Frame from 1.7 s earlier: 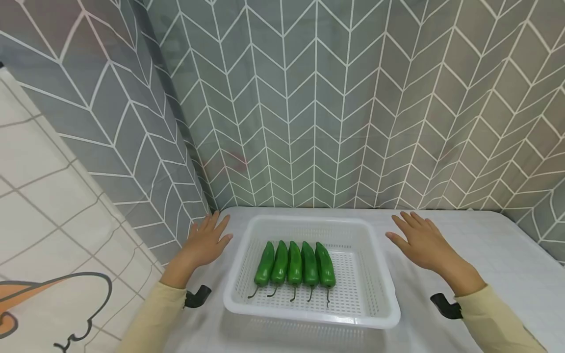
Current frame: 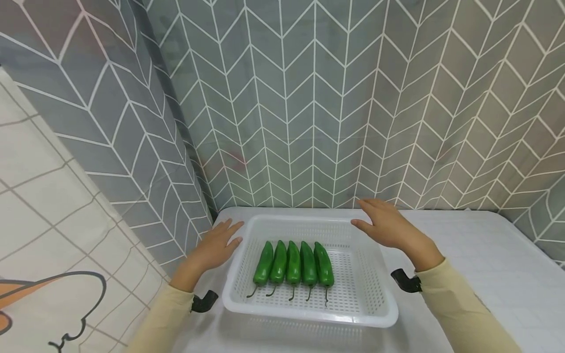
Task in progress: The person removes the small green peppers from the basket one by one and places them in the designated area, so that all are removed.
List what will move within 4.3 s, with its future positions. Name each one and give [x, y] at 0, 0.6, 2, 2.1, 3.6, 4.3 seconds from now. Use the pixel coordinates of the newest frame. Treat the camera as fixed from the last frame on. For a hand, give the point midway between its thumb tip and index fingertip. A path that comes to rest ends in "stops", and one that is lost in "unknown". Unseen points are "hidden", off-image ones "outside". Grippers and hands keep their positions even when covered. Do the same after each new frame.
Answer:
right hand: [355, 212] [342, 215] [324, 224] unknown

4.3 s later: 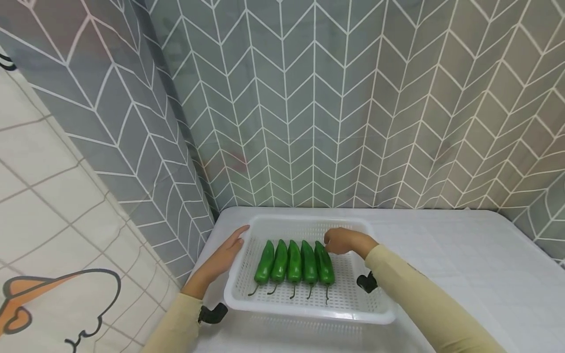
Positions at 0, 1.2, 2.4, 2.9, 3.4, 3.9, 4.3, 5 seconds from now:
small green pepper: [324, 264] [326, 266] [325, 264] [328, 260] [329, 254] [331, 248] [334, 243] [345, 239]
right hand: [325, 249] [324, 260] [321, 259] [323, 252] [325, 246] [327, 239] [330, 233] [341, 228]

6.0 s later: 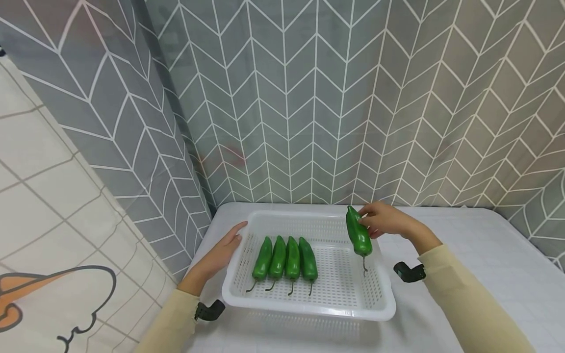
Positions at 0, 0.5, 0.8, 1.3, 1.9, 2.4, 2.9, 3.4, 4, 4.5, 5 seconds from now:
small green pepper: [358, 232] [370, 233] [376, 234] [385, 233] [396, 237] [397, 247] [394, 259] [394, 265] stops
right hand: [357, 223] [371, 223] [375, 223] [386, 222] [401, 227] [397, 238] [393, 249] [391, 256] [392, 255] [392, 252] [388, 234]

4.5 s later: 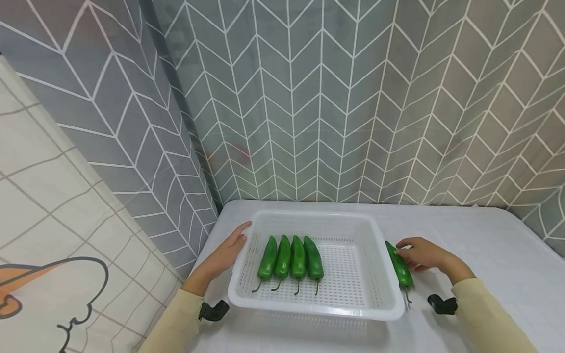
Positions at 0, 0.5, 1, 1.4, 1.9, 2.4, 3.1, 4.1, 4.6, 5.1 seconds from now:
right hand: [399, 252] [395, 234] [382, 222] [375, 216] [362, 211] [349, 210] [334, 217] [319, 234] [315, 243] [314, 249]

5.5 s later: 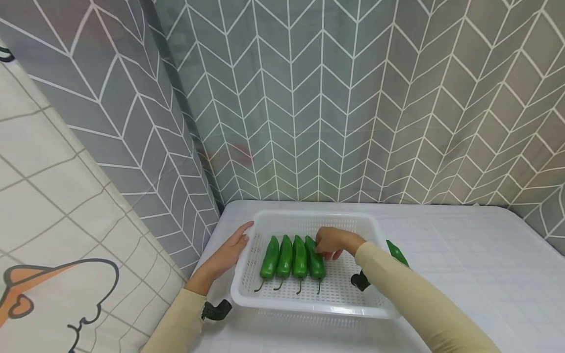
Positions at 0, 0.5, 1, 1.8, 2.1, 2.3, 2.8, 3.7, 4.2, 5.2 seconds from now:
small green pepper: [315, 259] [317, 259] [317, 258] [321, 253] [322, 250] [324, 248] [330, 243] [343, 234] [352, 233] [376, 230]
right hand: [316, 256] [314, 255] [315, 253] [318, 246] [320, 242] [321, 241] [327, 234] [341, 225] [350, 222] [377, 221]

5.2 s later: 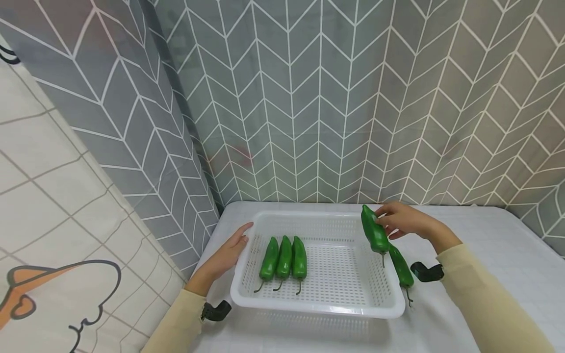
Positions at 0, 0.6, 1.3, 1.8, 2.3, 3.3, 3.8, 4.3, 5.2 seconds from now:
small green pepper: [374, 230] [396, 232] [409, 243] [414, 251] [416, 261] stops
right hand: [375, 221] [398, 223] [412, 232] [416, 241] [416, 250] [414, 251] [400, 236] [382, 225] [361, 210]

